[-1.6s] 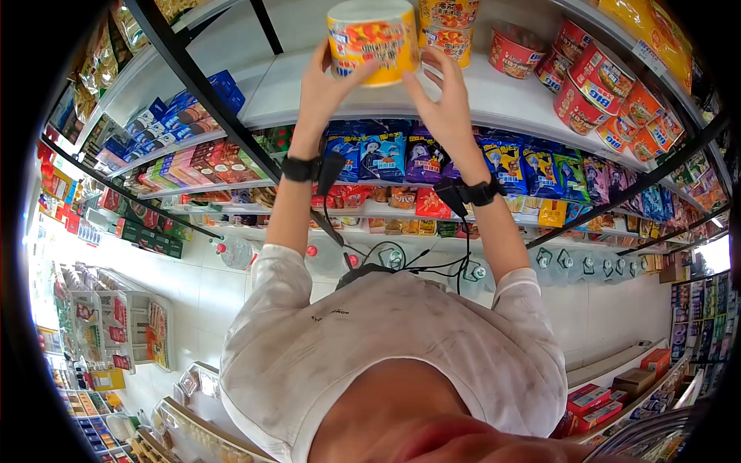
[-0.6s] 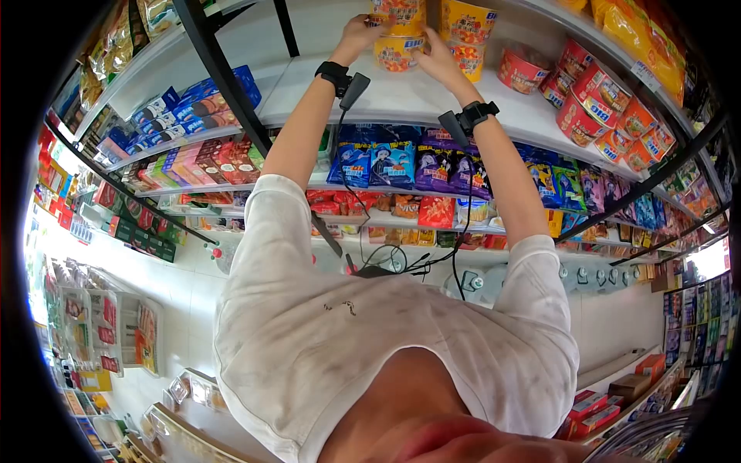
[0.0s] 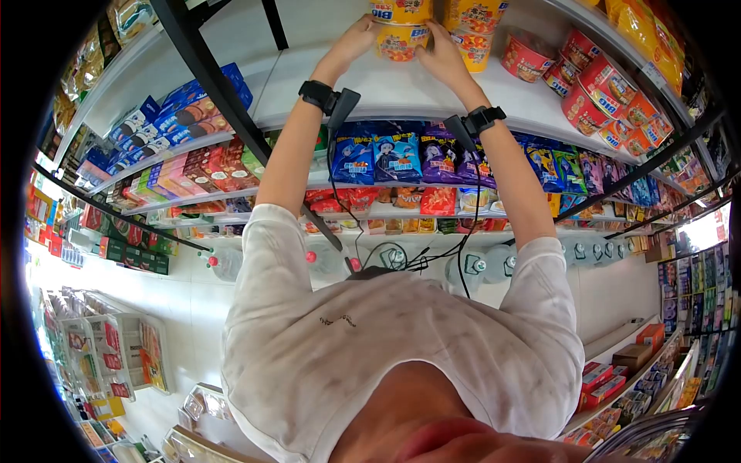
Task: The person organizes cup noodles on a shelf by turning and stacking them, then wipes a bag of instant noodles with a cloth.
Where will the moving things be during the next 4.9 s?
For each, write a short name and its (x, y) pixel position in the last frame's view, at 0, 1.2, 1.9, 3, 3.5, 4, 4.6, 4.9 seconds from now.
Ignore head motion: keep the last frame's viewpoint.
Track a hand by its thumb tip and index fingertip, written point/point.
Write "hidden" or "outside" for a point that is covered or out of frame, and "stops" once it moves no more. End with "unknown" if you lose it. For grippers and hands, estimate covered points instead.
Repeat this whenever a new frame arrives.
yellow BIG cup noodles: (401, 9) (596, 84) hidden hidden hidden hidden hidden hidden
yellow BIG cup noodles: (401, 42) (585, 114) hidden hidden hidden hidden hidden hidden
yellow and pink BIG cup noodles: hidden hidden outside outside hidden hidden outside (637, 440)
left hand: (383, 28)/(384, 17) (593, 158)/(593, 150) (665, 269)/(662, 269) (673, 321)/(672, 324) (648, 406)/(645, 409) (639, 429)/(636, 432) (646, 439)/(653, 434) (637, 438)/(647, 430)
right hand: (417, 46)/(428, 20) (639, 367)/(642, 355) outside outside unknown

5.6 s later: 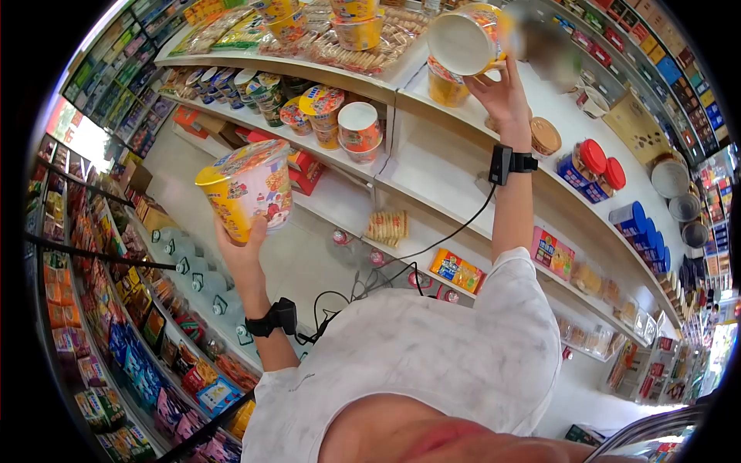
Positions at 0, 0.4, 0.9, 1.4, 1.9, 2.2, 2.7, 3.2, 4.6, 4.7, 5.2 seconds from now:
yellow and pink BIG cup noodles: (248, 190) (245, 190) (269, 201) (344, 199) (449, 169) (453, 174) stops
yellow and pink BIG cup noodles: (469, 39) (489, 52) (468, 51) (462, 61) (462, 61) (462, 61) (469, 47) (352, 103) (462, 167) stops
yellow and pink BIG cup noodles: (448, 87) (448, 87) (448, 87) (448, 87) (448, 87) (448, 87) (448, 87) (453, 75) (564, 185) (560, 204) (520, 220)
left hand: (261, 216)/(231, 198) (246, 214)/(235, 200) (272, 226)/(256, 208) (349, 216)/(327, 189) (369, 223)/(367, 211) (383, 154)/(383, 154) (480, 67)/(458, 27) (336, 111)/(320, 101) (468, 173)/(457, 153) (469, 179)/(463, 155) (463, 185)/(460, 154)
right hand: (510, 56)/(489, 55) (538, 77)/(507, 63) (457, 61)/(488, 44) (379, 209)/(376, 175) (439, 184)/(460, 166) (444, 192)/(466, 172) (462, 199)/(468, 183) (449, 87)/(477, 67) (591, 222)/(568, 188) (579, 242)/(569, 213) (508, 232)/(530, 221)

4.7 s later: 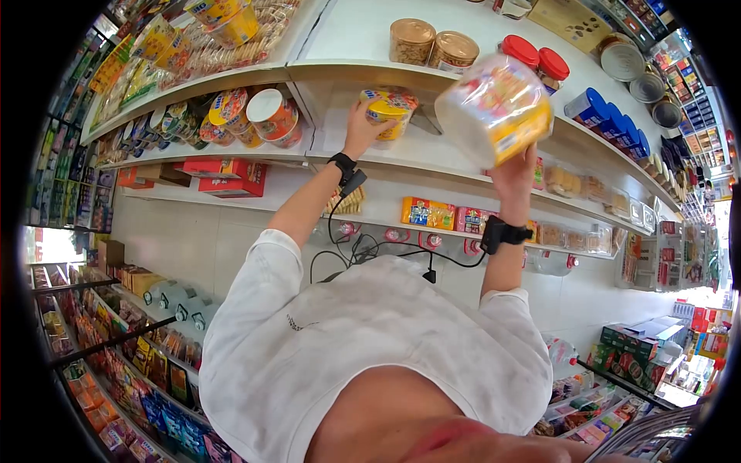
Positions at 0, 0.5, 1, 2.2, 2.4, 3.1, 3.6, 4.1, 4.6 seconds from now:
yellow and pink BIG cup noodles: (494, 111) (464, 143) (451, 137) (433, 139) stops
yellow and pink BIG cup noodles: (155, 46) (155, 46) (155, 46) (155, 46) (155, 46) (144, 42) (165, 56) (163, 67) (157, 57)
yellow and pink BIG cup noodles: (171, 54) (171, 54) (171, 54) (171, 54) (171, 54) (171, 54) (169, 45) (140, 77) (144, 69)
left hand: (392, 120)/(377, 98) (388, 128)/(375, 99) (308, 116)/(303, 106) (106, 254)/(106, 248) (112, 245)/(112, 239) (131, 116)/(131, 110) (161, 57)/(156, 49) (115, 94)/(131, 78) (127, 80)/(128, 70)
right hand: (529, 145)/(509, 117) (454, 159)/(474, 141) (438, 150)/(459, 132) (169, 134)/(176, 113) (133, 116)/(143, 75) (124, 66)/(131, 42) (139, 82)/(143, 69) (135, 94)/(146, 79) (130, 82)/(141, 63)

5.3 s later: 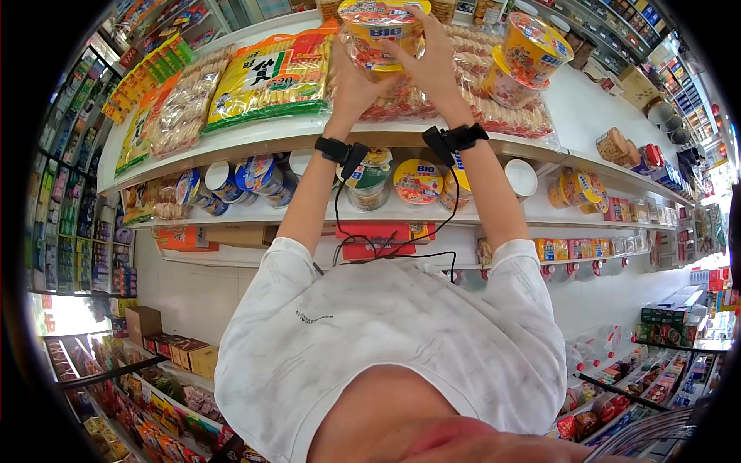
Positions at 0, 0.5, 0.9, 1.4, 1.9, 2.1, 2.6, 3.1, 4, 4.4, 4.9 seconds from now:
yellow BIG cup noodles: (535, 49) (536, 49) (585, 86) (605, 158) (585, 162) (557, 163) (583, 269) (611, 397) (617, 449) (630, 453) (634, 454)
yellow BIG cup noodles: (509, 84) (509, 84) (509, 84) (511, 76) (461, 140) (441, 148) (481, 188) (595, 284) (654, 386) (660, 414) (663, 435)
left hand: (404, 78)/(345, 33) (440, 94)/(413, 48) (534, 110)/(521, 58) (512, 73)/(500, 65) (420, 127)/(454, 138) (386, 138)/(423, 147) (439, 175)/(460, 175) (597, 296)/(602, 287) (667, 377)/(668, 374) (665, 411)/(671, 407) (663, 434)/(669, 432)
right hand: (385, 47)/(417, 4) (517, 58)/(591, 67) (600, 106)/(602, 106) (635, 197)/(615, 160) (612, 200)/(586, 162) (586, 195)/(555, 168) (568, 287)/(607, 296) (608, 424)/(611, 402) (613, 454)/(602, 462) (627, 445)/outside (638, 441)/outside

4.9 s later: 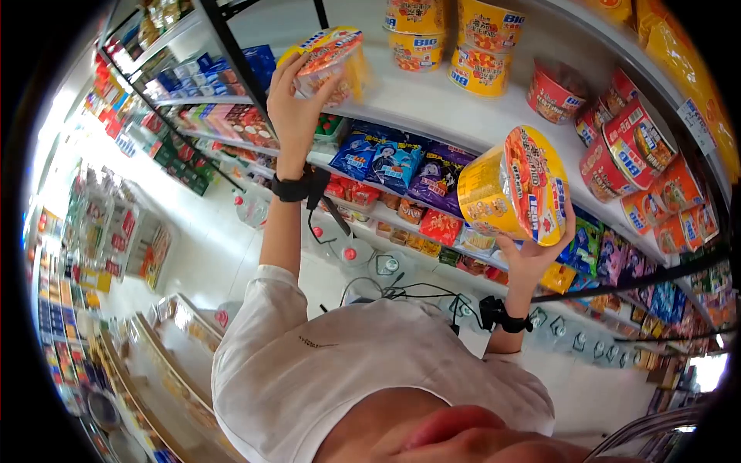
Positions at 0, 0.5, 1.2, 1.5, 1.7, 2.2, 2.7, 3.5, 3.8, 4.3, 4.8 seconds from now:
yellow BIG cup noodles: (514, 188) (420, 183) (435, 173) (439, 169) (436, 163) (430, 157) (447, 166) (472, 192) (466, 186) (441, 165) (377, 77)
yellow BIG cup noodles: (328, 67) (314, 52) (331, 49) (345, 39) (344, 36) (350, 39) (343, 44) (330, 37) (327, 41) (347, 39) (336, 46)
left hand: (337, 78)/(309, 56) (319, 61)/(307, 35) (340, 49)/(340, 24) (338, 41)/(347, 23) (342, 36)/(349, 21) (345, 36)/(347, 23) (328, 39)/(328, 19) (335, 39)/(318, 15) (325, 36)/(297, 32) (339, 41)/(320, 27) (340, 129)/(326, 60)
right hand: (496, 236)/(568, 204) (395, 227)/(496, 220) (413, 216)/(498, 204) (421, 211)/(500, 197) (420, 204)/(499, 189) (412, 199)/(492, 182) (428, 202)/(507, 192) (453, 227)/(526, 228) (449, 220)/(520, 219) (428, 203)/(499, 186) (366, 106)/(448, 73)

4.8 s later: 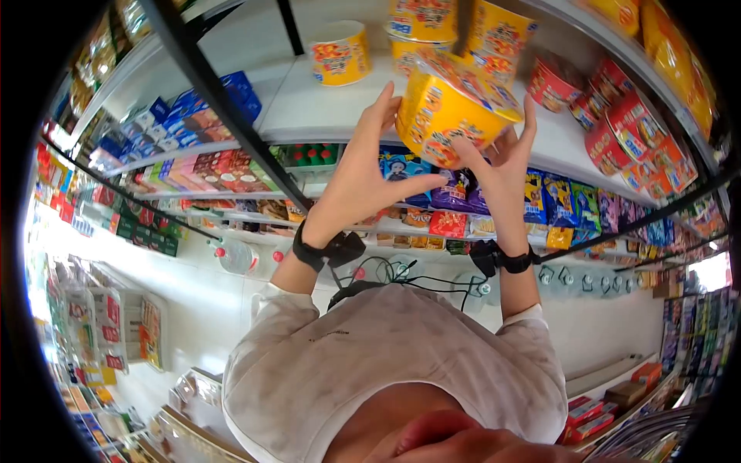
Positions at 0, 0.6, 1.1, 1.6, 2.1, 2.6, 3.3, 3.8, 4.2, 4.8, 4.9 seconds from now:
yellow and pink BIG cup noodles: hidden hidden hidden hidden hidden outside outside outside outside outside (579, 459)
yellow BIG cup noodles: (456, 109) (329, 22) (328, 14) (329, 14) (328, 16) (328, 16) hidden hidden hidden hidden hidden
left hand: (436, 177)/(392, 87) (330, 44)/(292, 22) (334, 34)/(308, 10) (317, 51)/(297, 13) (295, 113)/(311, 106) (408, 258)/(418, 247) (609, 372)/(618, 370) (640, 363)/(646, 363) (647, 375)/(649, 375) (582, 454)/(599, 458) outside/(598, 462)
right hand: (456, 145)/(517, 100) (336, 46)/(363, 19) (347, 36)/(357, 10) (346, 43)/(359, 8) (341, 121)/(356, 77) (555, 313)/(561, 292) outside/(595, 461) outside outside outside outside

